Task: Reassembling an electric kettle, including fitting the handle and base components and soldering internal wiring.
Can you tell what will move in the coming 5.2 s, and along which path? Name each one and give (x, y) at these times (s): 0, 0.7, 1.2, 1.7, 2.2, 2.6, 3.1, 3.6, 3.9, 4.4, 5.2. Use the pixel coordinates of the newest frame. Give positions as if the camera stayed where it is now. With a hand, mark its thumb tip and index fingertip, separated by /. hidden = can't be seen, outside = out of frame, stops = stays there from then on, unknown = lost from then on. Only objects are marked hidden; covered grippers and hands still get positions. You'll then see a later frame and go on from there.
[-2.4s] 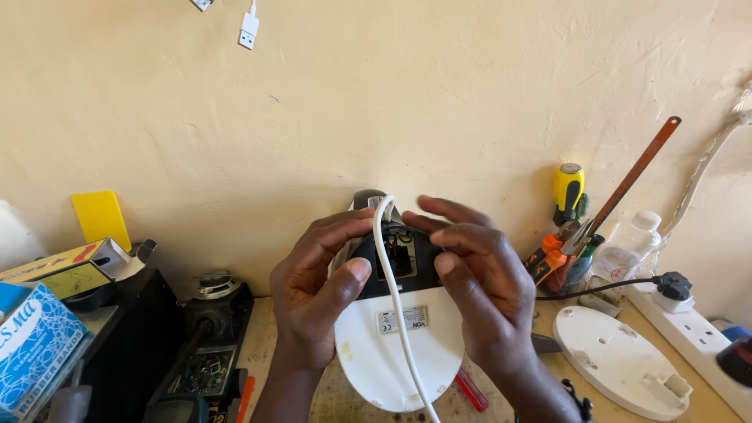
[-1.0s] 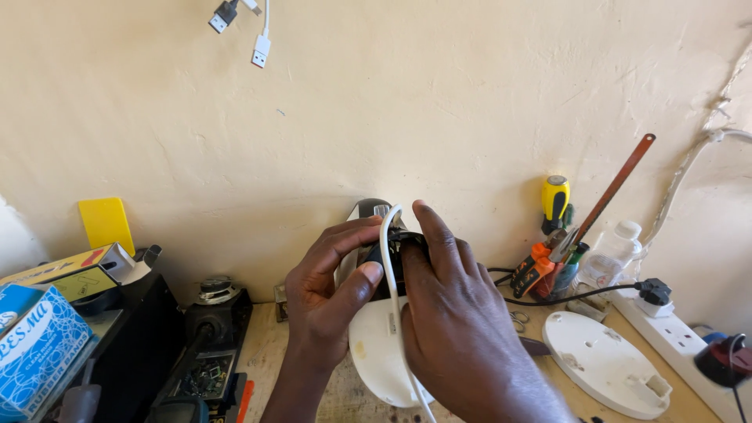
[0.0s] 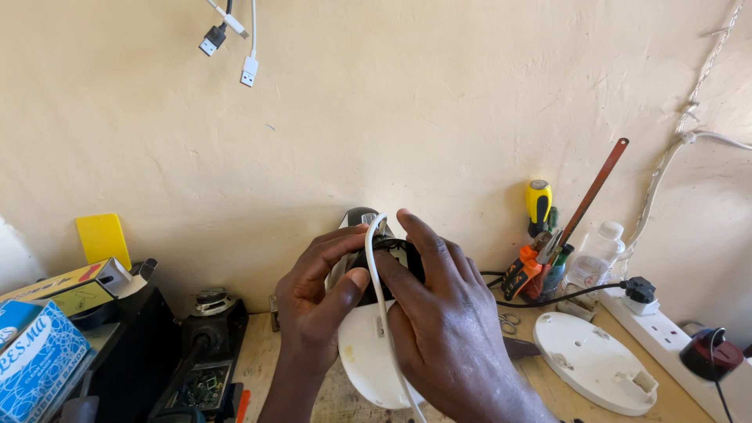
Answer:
white and black electric kettle: (370, 315) (370, 313) (365, 312) (394, 316) (396, 312) (387, 298) (382, 296) (386, 294) (394, 291) (402, 294) (403, 311)
white power cord with plug: (384, 317) (376, 306) (372, 301) (373, 319) (466, 334) (481, 315) (480, 311) (491, 313) (495, 319) (518, 342) (531, 367)
left hand: (359, 273)/(366, 235) (361, 274)/(368, 235) (356, 275)/(363, 234) (355, 283)/(367, 250) (365, 243)/(379, 223) (361, 236)/(365, 208) (352, 228)/(341, 215) (337, 245)/(338, 215) (338, 242)/(341, 215) (350, 253)/(351, 223) (355, 282)/(347, 240)
right hand: (408, 297)/(373, 243) (395, 287)/(395, 251) (383, 283)/(381, 259) (421, 265)/(396, 238) (457, 236)/(427, 225) (460, 232)/(436, 221) (457, 231)/(438, 228) (454, 222)/(435, 249) (453, 221)/(428, 251) (458, 224)/(434, 249) (456, 234)/(437, 254)

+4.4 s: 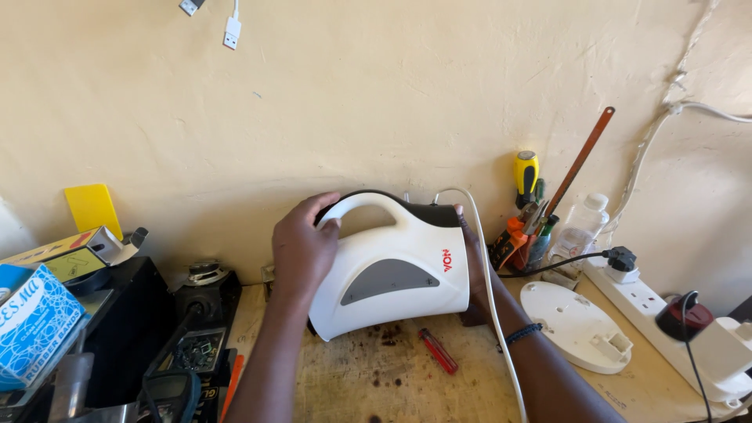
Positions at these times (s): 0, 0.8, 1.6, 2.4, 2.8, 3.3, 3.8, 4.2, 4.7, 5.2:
white and black electric kettle: (389, 264) (390, 279) (391, 268) (392, 284) (391, 284) (400, 284) (396, 279) (359, 247) (352, 264) (363, 272)
red-handled screwdriver: (436, 349) (436, 349) (436, 349) (436, 349) (436, 349) (436, 349) (436, 349) (436, 349) (438, 353) (483, 362)
white power cord with plug: (492, 300) (504, 323) (491, 310) (448, 224) (432, 228) (432, 228) (510, 287) (500, 302) (452, 285) (452, 285)
left hand: (337, 225)/(339, 196) (340, 250)/(334, 211) (313, 228)/(326, 241) (319, 238)/(336, 248) (336, 268)/(330, 224) (347, 284)/(335, 226) (335, 289)/(335, 212) (379, 215)/(399, 159) (389, 240)/(414, 206) (411, 243)/(432, 214)
right hand: (443, 196)/(421, 222) (443, 207)/(424, 228) (460, 214)/(446, 225) (460, 244)/(449, 233) (416, 232)/(437, 224) (431, 237)/(438, 216) (451, 231)/(446, 218) (425, 254)/(418, 240) (412, 326)/(405, 292) (443, 328)/(449, 320)

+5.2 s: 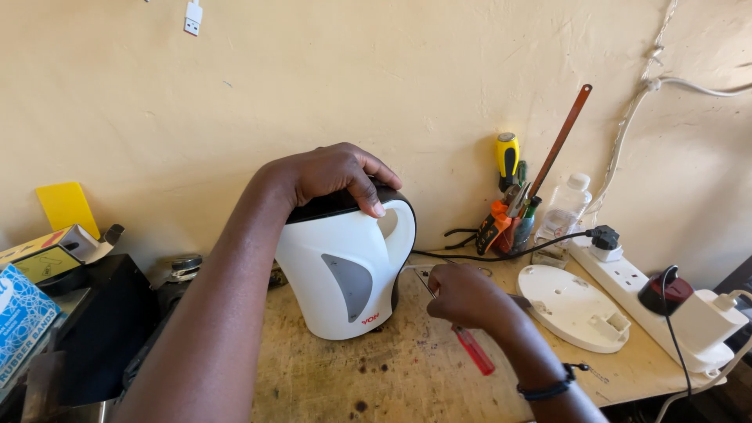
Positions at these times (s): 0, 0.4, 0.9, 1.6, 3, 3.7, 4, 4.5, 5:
white and black electric kettle: (343, 258) (349, 263) (345, 277) (347, 276) (318, 253) stops
red-handled screwdriver: (468, 343) (510, 323) (460, 288) (438, 297) stops
white power cord with plug: (423, 266) (423, 266) (423, 266) (423, 266) (423, 266) (483, 364) (501, 395) (497, 291) (432, 207)
left hand: (384, 225)/(408, 196) (404, 234)/(400, 191) (413, 239)/(415, 215) (391, 203)/(391, 203) (221, 197)/(254, 199) (508, 370)/(469, 371) (492, 392)/(485, 379) (443, 287)/(443, 266) (548, 382)/(523, 318)
right hand: (429, 311)/(435, 304) (467, 285)/(460, 277) (421, 259)/(409, 256) (411, 262)/(408, 247) (420, 240)/(410, 239) (428, 241)/(415, 240) (430, 236)/(422, 236) (500, 280)/(449, 256) (434, 213)/(431, 206)

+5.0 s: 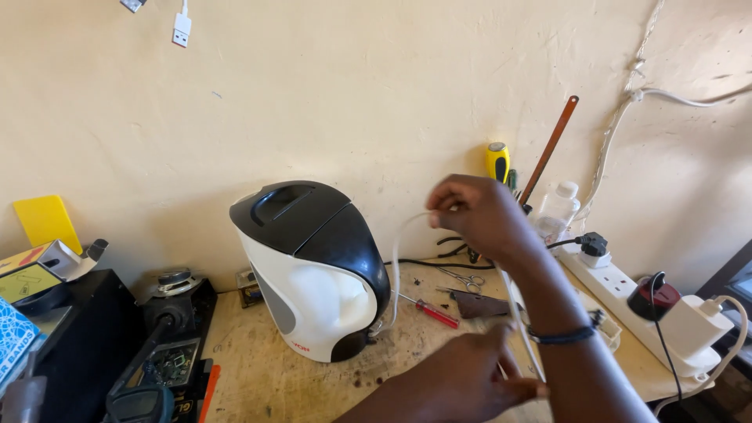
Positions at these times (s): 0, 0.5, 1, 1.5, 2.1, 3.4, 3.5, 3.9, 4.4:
white power cord with plug: (429, 214) (447, 239) (427, 162) (417, 243) (404, 178) (403, 190) (397, 194) (405, 218) (418, 250)
left hand: (546, 390)/(519, 325) (462, 254)/(461, 261) (537, 364)/(538, 352) (408, 235)/(408, 236) (465, 261)/(474, 264) (511, 301)/(523, 321) (509, 301)/(525, 322) (556, 422)/outside (450, 245)/(468, 245)
right hand: (431, 219)/(428, 213) (457, 254)/(452, 259) (440, 186)/(429, 168) (477, 277)/(439, 236) (418, 203)/(418, 175) (458, 254)/(436, 252) (456, 256)/(434, 256) (461, 254)/(440, 254) (502, 233)/(464, 262)

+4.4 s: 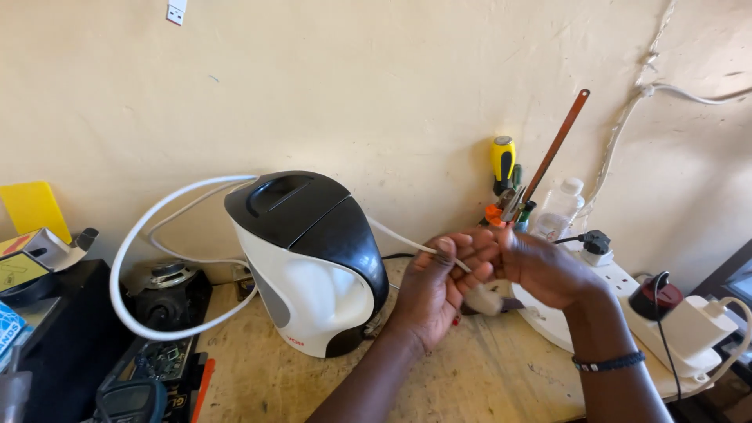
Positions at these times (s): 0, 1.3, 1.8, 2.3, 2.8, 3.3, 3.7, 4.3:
white power cord with plug: (417, 246) (464, 260) (474, 286) (472, 266) (470, 268) (476, 268) (476, 294) (485, 343)
left hand: (451, 241)/(469, 241) (445, 248)/(465, 258) (461, 270)/(474, 279) (438, 243)/(464, 259) (426, 254)/(440, 255) (414, 255)/(404, 249) (405, 244)/(410, 251) (443, 283)/(435, 294)
right hand: (503, 229)/(464, 258) (592, 257)/(591, 240) (615, 256)/(617, 257) (611, 269)/(603, 261) (619, 252)/(605, 251) (617, 267)/(607, 256) (631, 263)/(608, 260) (621, 278)/(618, 271)

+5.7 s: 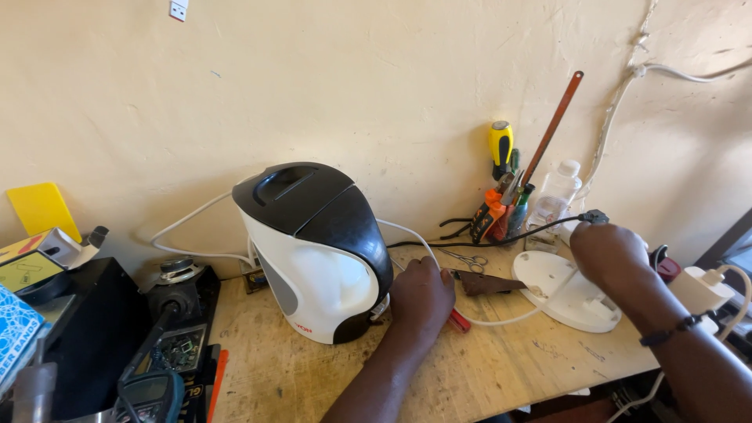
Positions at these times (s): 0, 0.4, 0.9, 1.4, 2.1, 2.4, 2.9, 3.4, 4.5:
white power cord with plug: (493, 323) (494, 323) (500, 327) (495, 325) (496, 326) (500, 328) (534, 324) stops
left hand: (448, 272)/(433, 273) (448, 271)/(433, 273) (447, 271)/(434, 276) (448, 271)/(434, 275) (448, 274)/(434, 279) (450, 273)/(435, 277) (462, 289)/(445, 283) (453, 284)/(440, 284) (452, 272)/(438, 275)
right hand: (600, 258)/(598, 254) (594, 252)/(593, 253) (602, 255)/(595, 252) (603, 254)/(601, 258) (608, 255)/(604, 264) (601, 260)/(597, 264) (398, 339)/(387, 307) (399, 335)/(385, 308) (606, 219)/(600, 209)

